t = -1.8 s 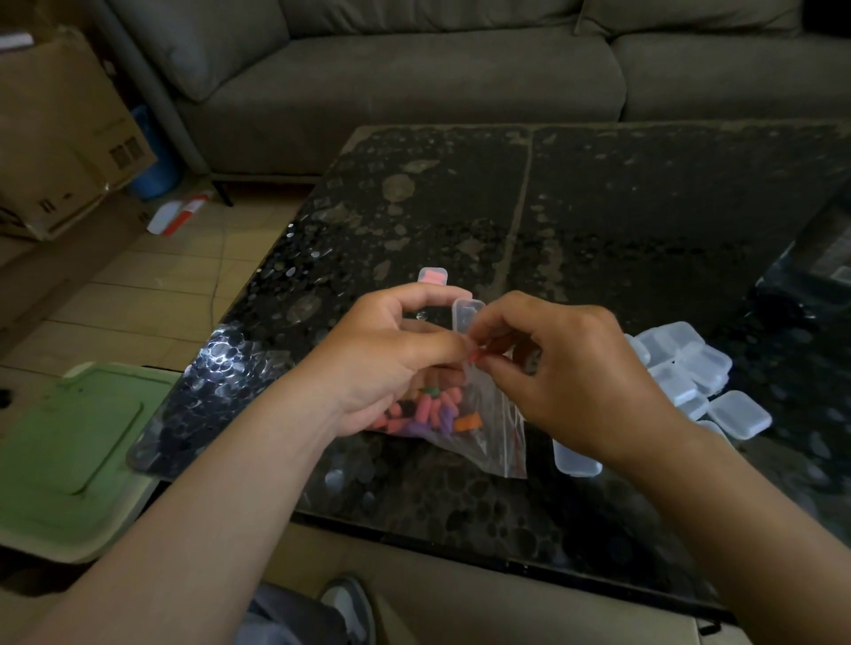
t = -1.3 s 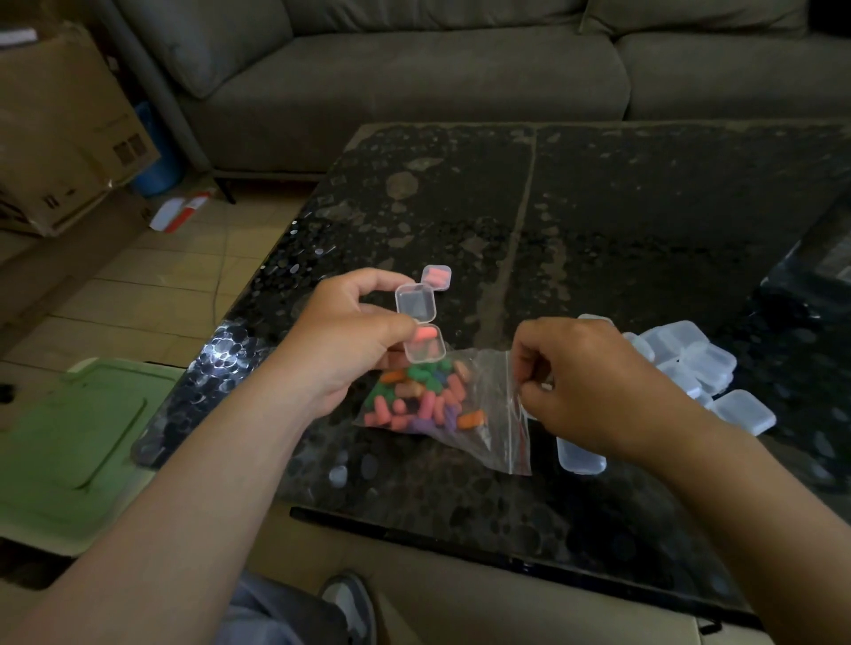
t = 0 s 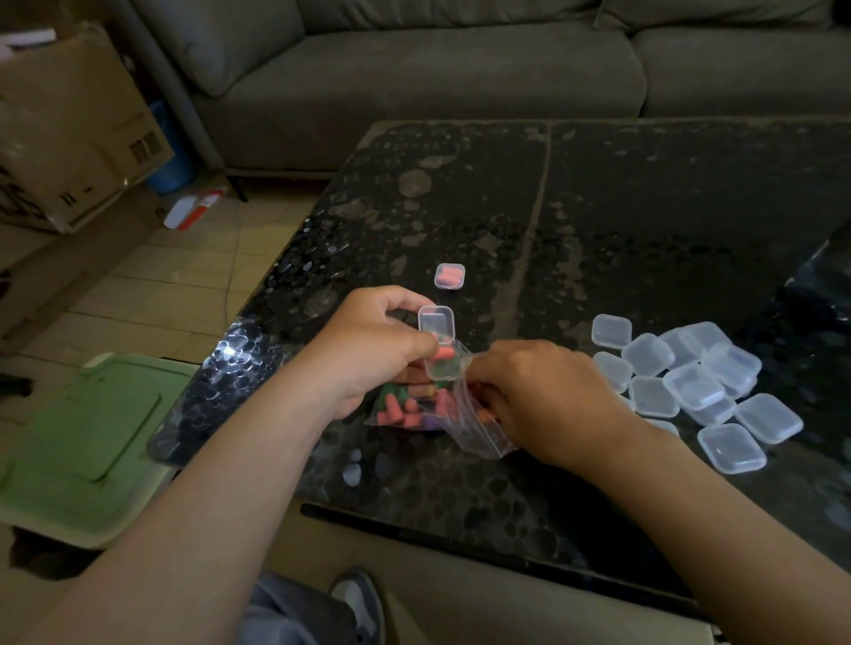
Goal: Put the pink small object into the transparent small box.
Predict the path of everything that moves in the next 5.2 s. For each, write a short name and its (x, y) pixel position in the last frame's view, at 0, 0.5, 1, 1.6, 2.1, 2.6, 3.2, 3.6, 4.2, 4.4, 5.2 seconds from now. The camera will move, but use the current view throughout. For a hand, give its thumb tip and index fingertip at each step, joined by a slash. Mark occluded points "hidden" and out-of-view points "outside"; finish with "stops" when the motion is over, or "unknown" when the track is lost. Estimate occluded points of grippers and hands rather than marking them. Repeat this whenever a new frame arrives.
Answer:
small clear plastic box: (440, 343) (441, 346) (438, 345) (452, 331) (487, 332) (482, 312) (492, 311) (508, 321) (508, 325) (506, 323) (498, 293)
pink foam earplug: (444, 352) (445, 356) (443, 354) (457, 341) (489, 340) (490, 323) (495, 322) hidden hidden hidden (496, 289)
pink foam earplug: hidden hidden (481, 378) (537, 329) (505, 340) (488, 339) (498, 333) hidden hidden hidden hidden
clear zip bag of colorful earplugs: (439, 404) (437, 405) (438, 403) (472, 407) stops
left hand: (446, 359)/(443, 319) (449, 358)/(446, 322) (446, 357)/(445, 321) (463, 343)/(453, 303) (490, 342)/(485, 302) (487, 327)/(474, 286) (481, 313)/(487, 278) (497, 337)/(514, 313) (494, 328)/(516, 315) (493, 328)/(509, 308) (489, 323)/(512, 288)
right hand: (466, 390)/(452, 378) (461, 387)/(458, 368) (466, 377)/(459, 363) (536, 329)/(517, 322) (509, 343)/(490, 317) (497, 334)/(495, 336) (497, 347)/(503, 255) (511, 325)/(511, 294) (510, 324)/(506, 310) (506, 325)/(505, 308) (497, 298)/(496, 289)

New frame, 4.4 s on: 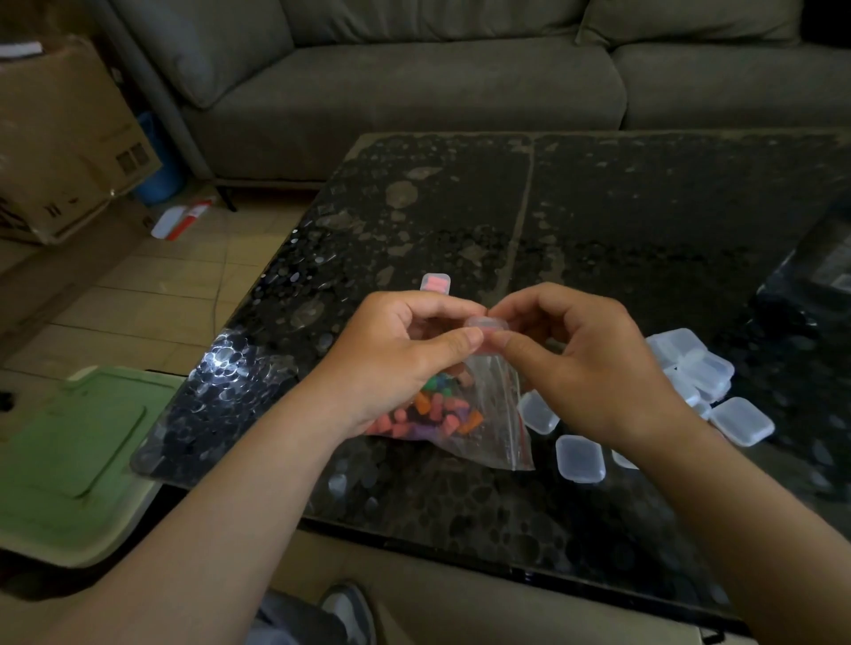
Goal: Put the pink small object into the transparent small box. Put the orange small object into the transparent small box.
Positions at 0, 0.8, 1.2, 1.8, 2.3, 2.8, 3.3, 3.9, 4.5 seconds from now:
small clear plastic box: (487, 332) (480, 302) (469, 290) (462, 287) stops
small clear plastic box: (592, 337) (592, 337) (592, 337) (592, 337) (592, 337) (592, 337) (592, 337) (581, 327) (531, 316)
pink foam earplug: hidden (479, 299) (468, 287) stops
left hand: (474, 337)/(490, 318) (472, 332)/(494, 298) (449, 324)/(458, 326) (444, 318)/(445, 330) (444, 316)/(452, 314) (449, 316)/(459, 304) (533, 333)/(540, 323) (520, 337)/(529, 328) (518, 329)/(532, 309)
right hand: (486, 335)/(486, 318) (480, 307)/(479, 299) (464, 290)/(473, 287) (468, 291)/(470, 278) (466, 291)/(467, 277) (494, 287)/(491, 272) (582, 329)/(579, 301) (568, 320)/(568, 294) (536, 318)/(529, 295)

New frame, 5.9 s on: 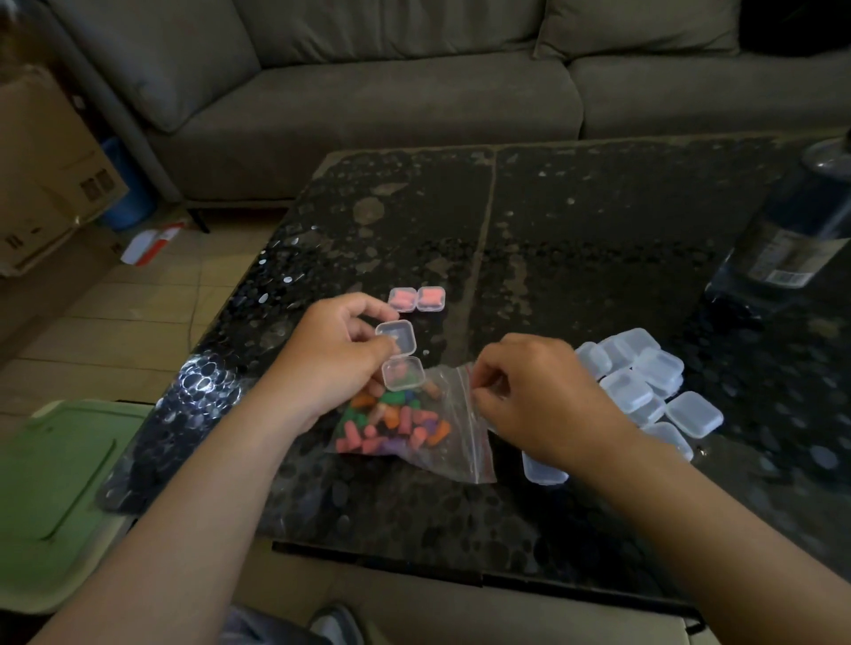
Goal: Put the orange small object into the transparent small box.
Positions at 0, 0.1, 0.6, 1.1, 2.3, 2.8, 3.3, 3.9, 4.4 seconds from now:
small clear plastic box: (399, 355) (398, 362) (399, 372) (401, 374) (437, 357) (433, 352) (410, 354) (349, 386) (353, 399)
pale orange foam earplug: hidden hidden hidden hidden (439, 362) (435, 361) (417, 365) (353, 398) (358, 409)
clear zip bag of colorful earplugs: (414, 419) (414, 419) (397, 424) (396, 424) (411, 425) (411, 425) (411, 425) (399, 420) (385, 420)
left hand: (391, 344)/(401, 325) (386, 349)/(396, 332) (402, 361)/(403, 349) (407, 360)/(407, 346) (432, 360)/(447, 321) (435, 362)/(442, 312) (420, 371)/(423, 314) (363, 405)/(360, 363) (362, 419)/(360, 378)
right hand: (470, 382)/(468, 386) (455, 385)/(456, 385) (421, 392)/(414, 380) (424, 379)/(428, 361) (444, 374)/(417, 350) (444, 371)/(430, 350) (482, 358)/(476, 349) (434, 395)/(432, 406) (407, 415)/(402, 421)

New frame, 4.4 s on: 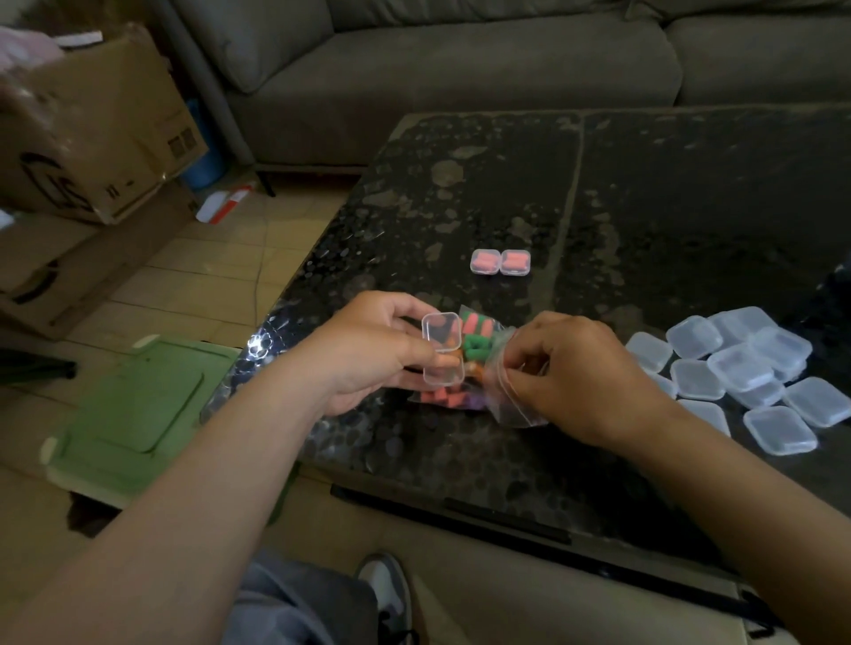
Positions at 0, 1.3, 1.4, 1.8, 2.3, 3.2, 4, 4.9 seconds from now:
small clear plastic box: (443, 350) (445, 350) (446, 349) (490, 318) (527, 305) (541, 296) (571, 298) (574, 297)
pale orange foam earplug: (447, 360) (449, 360) (450, 359) (495, 329) (528, 315) (543, 304) hidden hidden
pale orange foam earplug: hidden hidden (521, 347) (553, 329) (539, 319) (544, 310) hidden hidden
clear zip bag of colorful earplugs: (476, 372) (477, 370) (480, 368) (511, 374) stops
left hand: (452, 370)/(449, 332) (458, 369)/(454, 334) (458, 369)/(454, 331) (501, 335)/(495, 298) (531, 321)/(536, 294) (519, 303)/(552, 281) (550, 311)/(569, 291) (545, 305)/(558, 280)
right hand: (499, 370)/(493, 375) (508, 347)/(504, 347) (525, 342)/(521, 344) (555, 324)/(564, 329) (540, 330)/(547, 319) (564, 321)/(563, 238) (579, 301)/(562, 288) (577, 306)/(570, 290)

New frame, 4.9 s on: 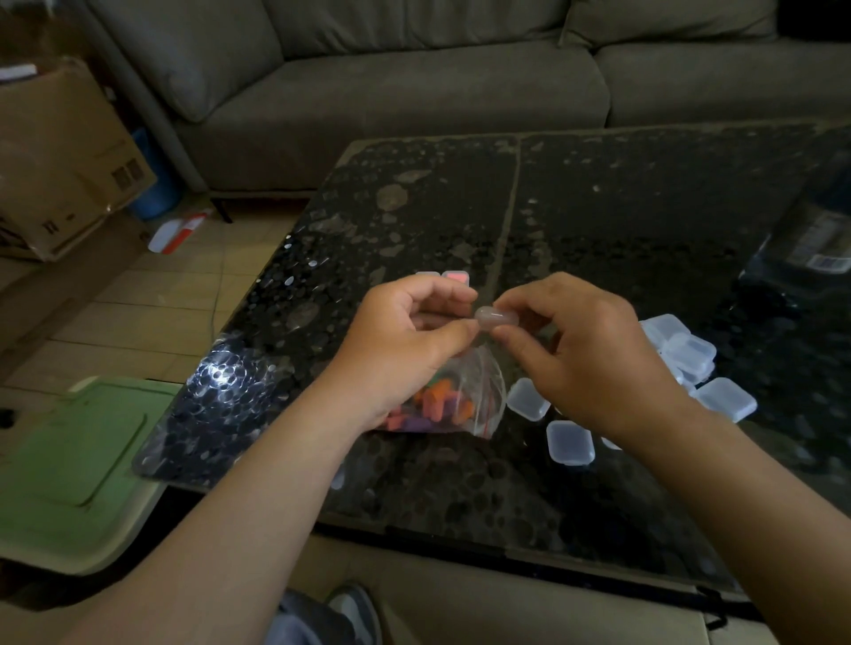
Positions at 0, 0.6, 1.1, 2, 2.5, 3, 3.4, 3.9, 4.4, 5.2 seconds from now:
small clear plastic box: (495, 318) (502, 291) (483, 284) stops
small clear plastic box: (573, 364) (573, 364) (573, 364) (573, 364) (573, 364) (573, 364) (573, 364) (564, 354) (548, 312) (542, 308)
pale orange foam earplug: hidden (501, 289) (482, 283) stops
pale orange foam earplug: hidden (502, 295) (483, 288) stops
left hand: (471, 327)/(479, 303) (470, 308)/(484, 294) (462, 310)/(470, 304) (466, 308)/(473, 300) (560, 363)/(573, 352) (555, 370)/(577, 358) (562, 370)/(574, 357) (551, 354)/(562, 337) (534, 326)/(548, 295) (550, 335)/(551, 285)
right hand: (496, 327)/(492, 311) (512, 299)/(505, 279) (495, 292)/(487, 277) (506, 285)/(495, 271) (610, 322)/(587, 313) (604, 318)/(582, 312) (605, 314)/(582, 306) (596, 324)/(575, 315) (562, 312)/(556, 303) (560, 327)/(550, 304)

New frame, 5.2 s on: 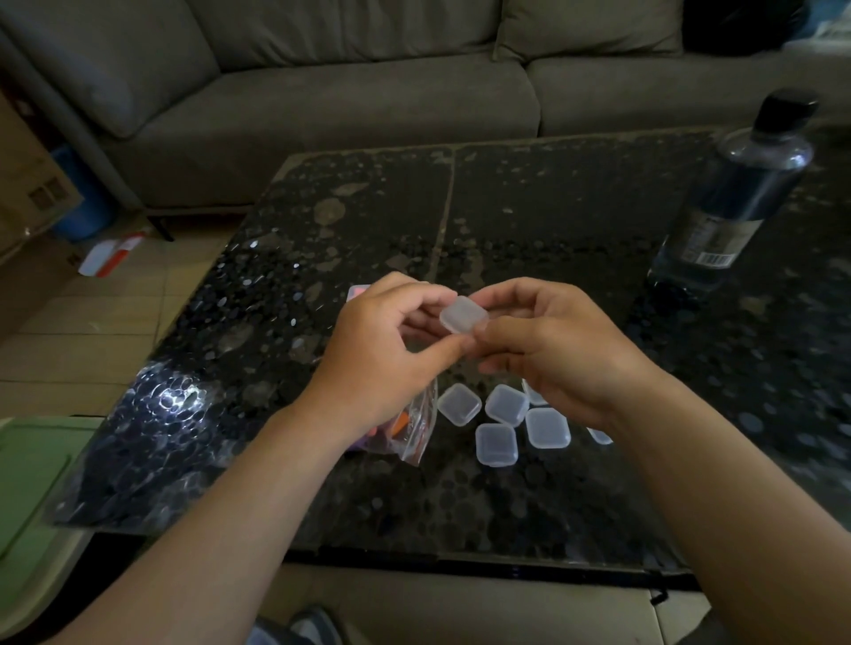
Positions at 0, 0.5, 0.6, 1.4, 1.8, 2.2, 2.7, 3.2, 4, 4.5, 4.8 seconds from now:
small clear plastic box: (463, 315) (467, 319) (466, 320) (440, 328) (381, 342) (368, 373) (377, 375) (376, 373) (377, 373) (383, 348) (406, 348)
bright orange foam earplug: hidden hidden hidden hidden hidden hidden hidden hidden (407, 394) (432, 360) (408, 359)
clear zip bag of colorful earplugs: (396, 423) (396, 423) (396, 423) (396, 423) (396, 423) (342, 430) (345, 430) (346, 429) (361, 424) stops
left hand: (467, 341)/(463, 294) (466, 336)/(463, 314) (465, 336)/(467, 313) (429, 309)/(437, 293) (376, 339)/(381, 305) (354, 375)/(363, 343) (360, 378)/(372, 347) (359, 377)/(371, 345) (360, 376)/(372, 343) (369, 345)/(380, 307) (383, 348)/(404, 306)
right hand: (476, 334)/(467, 311) (474, 337)/(450, 321) (472, 344)/(449, 320) (451, 374)/(436, 332) (444, 392)/(438, 386) (395, 416)/(392, 414) (381, 419)/(389, 416) (378, 421)/(388, 409) (407, 393)/(414, 390) (433, 362)/(425, 351) (411, 362)/(409, 350)

